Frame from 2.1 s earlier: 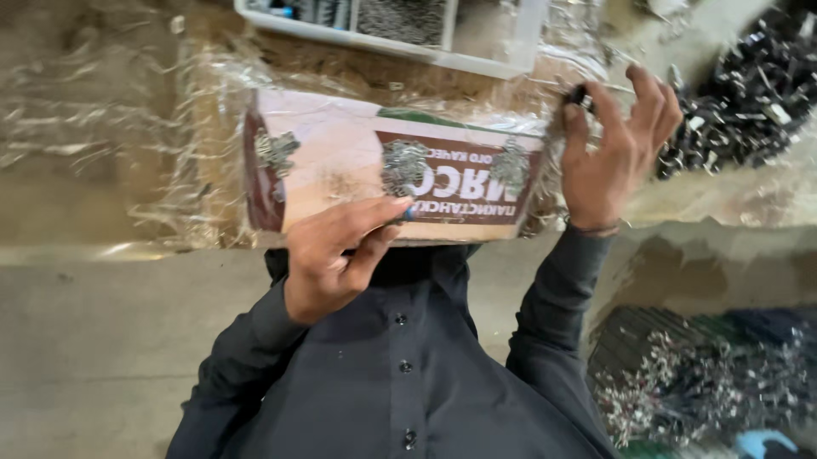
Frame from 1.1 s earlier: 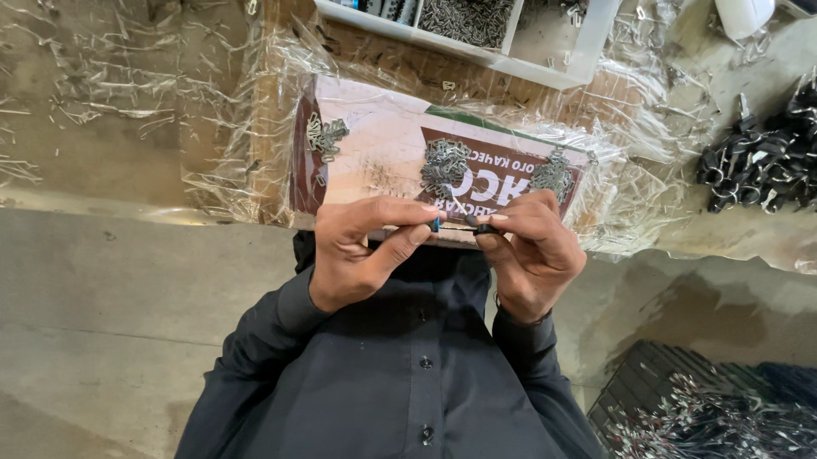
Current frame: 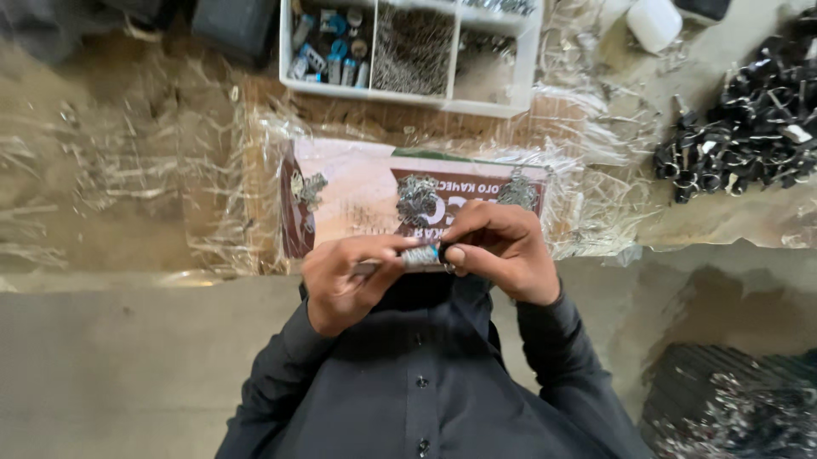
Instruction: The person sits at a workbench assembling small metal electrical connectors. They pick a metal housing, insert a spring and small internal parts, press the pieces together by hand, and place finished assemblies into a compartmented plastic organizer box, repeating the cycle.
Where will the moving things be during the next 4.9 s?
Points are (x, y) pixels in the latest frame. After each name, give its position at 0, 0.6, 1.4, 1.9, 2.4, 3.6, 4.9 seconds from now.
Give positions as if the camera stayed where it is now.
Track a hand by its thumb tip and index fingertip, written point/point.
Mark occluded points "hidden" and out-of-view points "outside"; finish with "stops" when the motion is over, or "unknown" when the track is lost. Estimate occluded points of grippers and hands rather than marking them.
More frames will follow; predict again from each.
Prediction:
black-headed keys on a ring: (448, 254) (535, 138) hidden hidden hidden hidden hidden
black-headed keys on a ring: hidden hidden hidden (732, 148) (587, 147) (584, 133) (584, 133)
metal lock cylinder with blue cap: hidden hidden hidden hidden hidden (461, 158) (407, 31)
left hand: (404, 258)/(389, 251) (374, 232)/(360, 221) (416, 259)/(404, 250) (406, 269)/(396, 253) (299, 83)/(320, 49) (435, 164)/(440, 150) (413, 69)/(395, 6)
right hand: (455, 258)/(451, 246) (559, 137)/(559, 109) (685, 139)/(696, 128) (724, 136)/(729, 137) (589, 147)/(605, 140) (485, 185)/(492, 147) (433, 27)/(434, 11)

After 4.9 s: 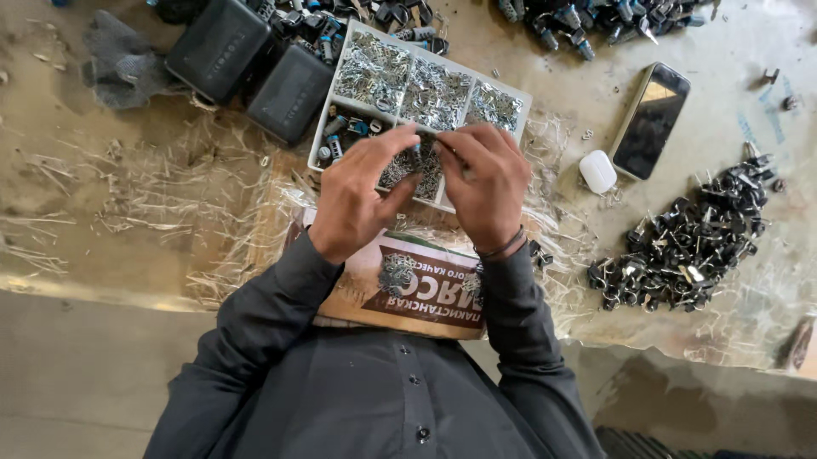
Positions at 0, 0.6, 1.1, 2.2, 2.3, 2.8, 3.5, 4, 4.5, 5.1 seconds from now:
left hand: (416, 178)/(412, 137) (412, 182)/(409, 145) (413, 182)/(414, 151) (415, 183)/(415, 149) (416, 182)/(416, 148) (418, 182)/(422, 151) (417, 175)/(416, 144) (412, 176)/(413, 142) (411, 177)/(413, 143) (411, 175)/(420, 144)
right hand: (437, 148)/(440, 140) (434, 162)/(427, 163) (427, 169)/(430, 165) (435, 161)/(435, 164) (436, 161)/(433, 162) (452, 152)/(457, 147) (434, 139)/(438, 135) (437, 159)/(434, 160) (431, 168)/(434, 165) (429, 169)/(429, 159)

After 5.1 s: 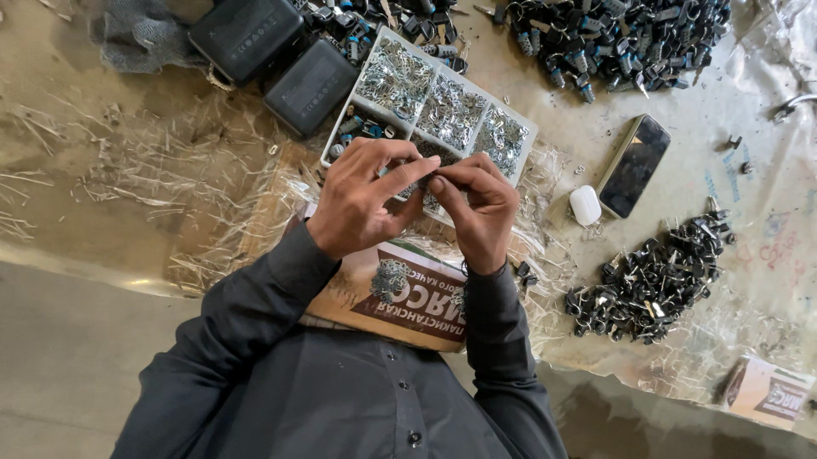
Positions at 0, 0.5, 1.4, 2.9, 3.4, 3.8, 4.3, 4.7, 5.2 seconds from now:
metal lock cylinder with blue cap: (426, 180) (431, 185) (423, 171) (426, 180) (424, 189) (407, 202) (380, 265) (347, 314) (342, 329)
left hand: (417, 187)/(433, 158) (417, 194)/(438, 167) (418, 185)/(421, 153) (427, 197)/(424, 162) (425, 200)/(418, 171) (414, 210)/(406, 182) (389, 272)/(370, 248) (356, 320)/(336, 300) (352, 341)/(332, 315)
right hand: (433, 182)/(435, 173) (443, 179)/(452, 170) (454, 169)/(450, 157) (441, 184)/(442, 184) (542, 205)/(541, 195) outside outside outside outside

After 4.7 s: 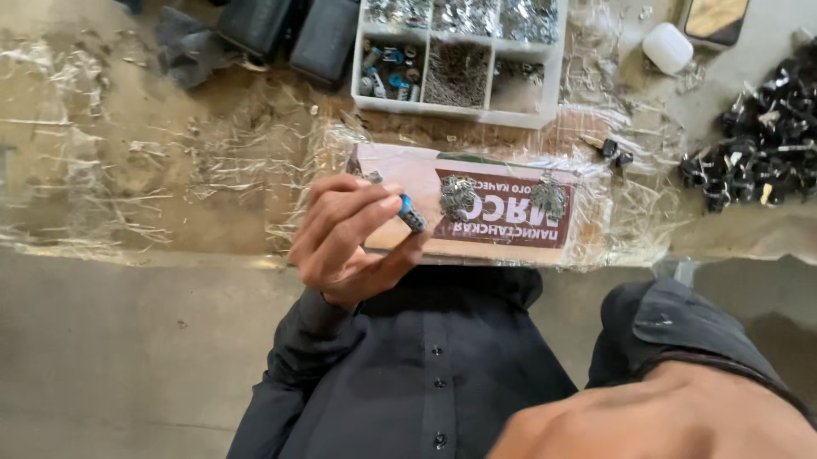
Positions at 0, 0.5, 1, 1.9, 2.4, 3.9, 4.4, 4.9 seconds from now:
metal lock cylinder with blue cap: (410, 214) (413, 235) (432, 255) (441, 240) (457, 245) (496, 256) (465, 243) (441, 233)
left hand: (423, 223)/(392, 198) (428, 248)/(397, 220) (444, 267)/(416, 237) (452, 252)/(434, 226) (463, 262)/(452, 229) (488, 275)/(499, 246) (464, 265)/(456, 229) (443, 250)/(430, 218)
right hand: outside outside (646, 433)/(621, 338) (533, 258)/(560, 242) (507, 282)/(567, 242) (503, 270)/(509, 265) (491, 272)/(509, 246) (455, 283)/(470, 242)

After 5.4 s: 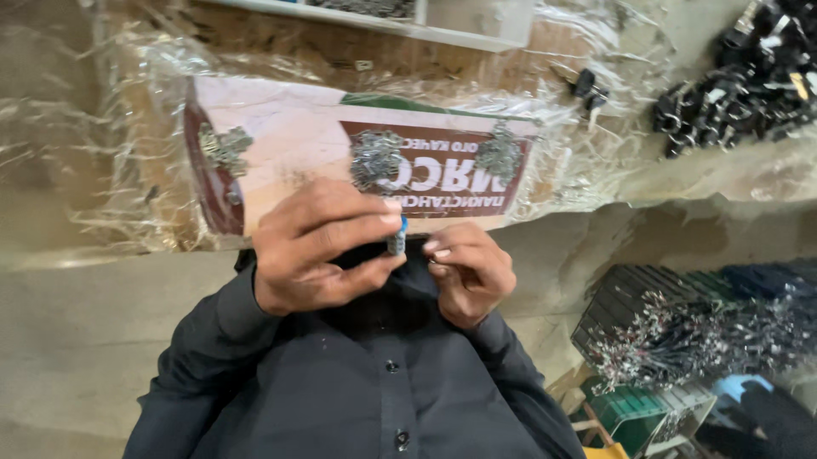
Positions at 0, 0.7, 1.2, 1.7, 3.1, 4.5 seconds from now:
metal lock cylinder with blue cap: (397, 236) (416, 242) (417, 245) (283, 185) (369, 239) (388, 241)
left hand: (396, 248)/(390, 217) (413, 259)/(412, 222) (409, 256)/(412, 229) (289, 207)/(247, 161) (374, 260)/(355, 217) (374, 256)/(378, 230)
right hand: (436, 257)/(445, 249) (454, 243)/(461, 241) (427, 251)/(435, 232) (359, 244)/(366, 231) (430, 214)/(441, 206) (406, 241)/(419, 221)

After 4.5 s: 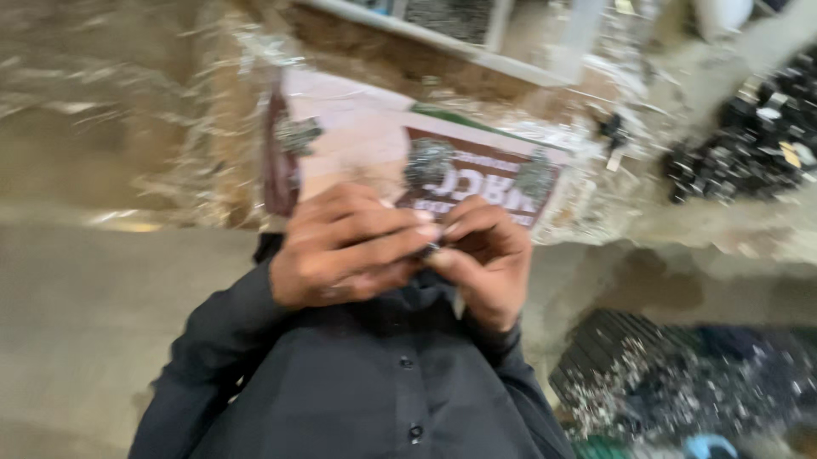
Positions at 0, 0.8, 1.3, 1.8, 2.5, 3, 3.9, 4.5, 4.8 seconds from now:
metal lock cylinder with blue cap: (430, 244) (274, 226) (411, 254) (416, 252) (395, 233) (391, 225) (437, 250) (440, 251) (444, 255)
left hand: (411, 257)/(426, 232) (291, 244)/(248, 205) (401, 272)/(400, 226) (414, 266)/(412, 232) (397, 252)/(386, 209) (391, 239)/(379, 202) (427, 270)/(435, 229) (427, 259)/(440, 232) (432, 262)/(447, 240)
right hand: (437, 249)/(453, 231) (364, 247)/(349, 233) (421, 276)/(423, 263) (427, 258)/(434, 250) (476, 233)/(495, 227) (410, 243)/(442, 207) (457, 241)/(462, 233) (439, 258)/(454, 255) (441, 271)/(452, 254)

